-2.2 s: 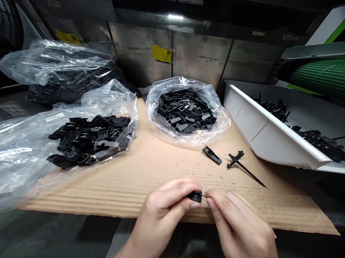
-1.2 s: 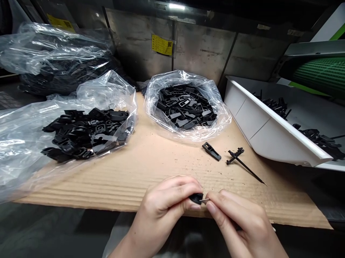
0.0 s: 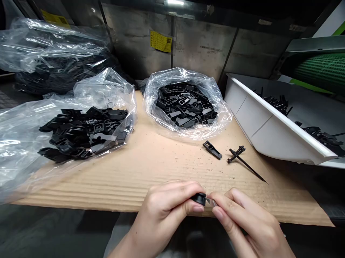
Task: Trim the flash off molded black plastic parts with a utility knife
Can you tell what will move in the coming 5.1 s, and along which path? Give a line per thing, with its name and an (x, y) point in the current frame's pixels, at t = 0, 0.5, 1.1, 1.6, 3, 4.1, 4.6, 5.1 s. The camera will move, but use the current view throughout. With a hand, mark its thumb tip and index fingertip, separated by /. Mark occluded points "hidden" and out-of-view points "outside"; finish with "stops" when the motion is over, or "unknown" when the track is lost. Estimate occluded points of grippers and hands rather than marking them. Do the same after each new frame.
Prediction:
utility knife: (212, 203) (218, 191) (214, 202) (214, 205) (238, 193) (234, 207) (214, 193) (211, 191)
curved black plastic buckle: (199, 199) (201, 202) (200, 198) (203, 205) hidden hidden hidden hidden
flat black plastic lever: (212, 150) (212, 150) (212, 150) (212, 150) (212, 150) (201, 197) (199, 184) (199, 183)
left hand: (202, 200)/(211, 202) (205, 208)/(213, 215) (187, 198)/(203, 182) (190, 203)/(206, 191) (186, 144)/(192, 145) (203, 203)/(213, 191) (191, 190)/(199, 184) (190, 193)/(199, 185)
right hand: (219, 211)/(205, 202) (221, 201)/(214, 186) (221, 208)/(213, 213) (222, 210)/(221, 228) (227, 188)/(221, 194) (220, 200)/(213, 202) (221, 202)/(210, 191) (218, 197)/(209, 193)

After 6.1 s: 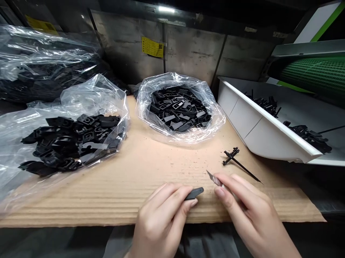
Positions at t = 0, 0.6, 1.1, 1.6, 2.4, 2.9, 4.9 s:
utility knife: (216, 181) (212, 196) (210, 196) (213, 183) (208, 197) (204, 195) (226, 196)
left hand: (187, 198)/(196, 192) (190, 198)/(202, 191) (189, 198)/(201, 194) (190, 197)/(200, 197) (188, 184)/(190, 198) (186, 185)/(190, 198) (204, 192)/(208, 201)
right hand: (218, 190)/(210, 181) (219, 201)/(213, 209) (215, 198)/(214, 211) (215, 187)/(213, 197) (218, 206)/(208, 195) (225, 209)/(206, 196) (225, 215)/(219, 189)

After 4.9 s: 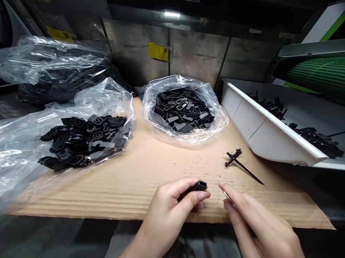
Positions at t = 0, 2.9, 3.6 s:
utility knife: (227, 196) (200, 143) (250, 174)
black plastic sprue: hidden (191, 164) (201, 168)
left hand: (205, 192)/(209, 201) (162, 194)/(167, 172) (174, 184)/(174, 157)
right hand: (226, 216)/(219, 190) (189, 145)/(193, 161) (218, 163)/(216, 172)

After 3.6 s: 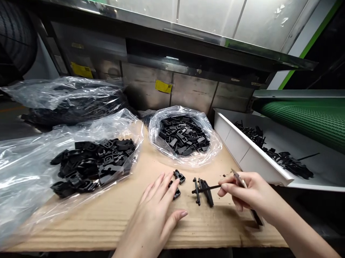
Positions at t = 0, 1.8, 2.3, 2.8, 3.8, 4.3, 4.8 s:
utility knife: (246, 193) hidden (209, 217) (215, 207) hidden (207, 220) (206, 225)
black plastic sprue: (204, 189) (241, 195) stops
curved black plastic buckle: (175, 191) (200, 216) (199, 216) (201, 216) (198, 212) (196, 216) (197, 220)
left hand: (181, 207)/(180, 179) (200, 220)/(206, 212) (195, 218)/(204, 210) (202, 223)/(213, 214) (199, 213)/(198, 193) (197, 219)/(207, 212) (196, 223)/(207, 217)

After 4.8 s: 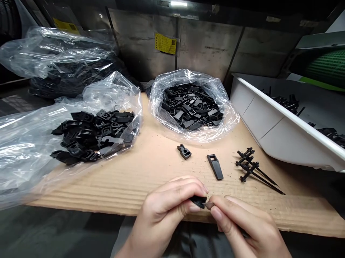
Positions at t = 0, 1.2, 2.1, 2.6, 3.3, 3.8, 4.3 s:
utility knife: (210, 206) (214, 204) (227, 206) (217, 209) (220, 203) (221, 202) (223, 197)
curved black plastic buckle: (198, 201) (200, 197) (204, 202) (208, 212) (207, 204) stops
left hand: (197, 203)/(211, 201) (201, 200)/(211, 198) (198, 203)/(214, 198) (201, 212)/(219, 209) (203, 206)/(218, 201) (204, 209)/(218, 207) (204, 209)/(217, 206)
right hand: (215, 211)/(210, 224) (220, 214)/(208, 204) (232, 213)/(221, 208) (218, 207)/(227, 239) (222, 209)/(211, 211) (219, 205)/(212, 223) (222, 208)/(213, 204)

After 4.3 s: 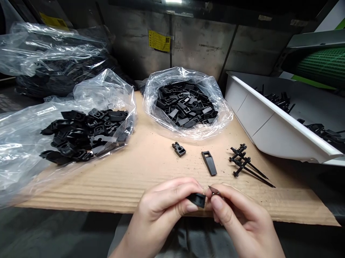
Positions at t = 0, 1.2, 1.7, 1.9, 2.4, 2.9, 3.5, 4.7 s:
utility knife: (215, 191) (225, 212) (210, 217) (205, 219) (191, 224) (205, 207) (205, 212) (204, 214)
right hand: (214, 202)/(205, 199) (215, 184)/(216, 205) unknown

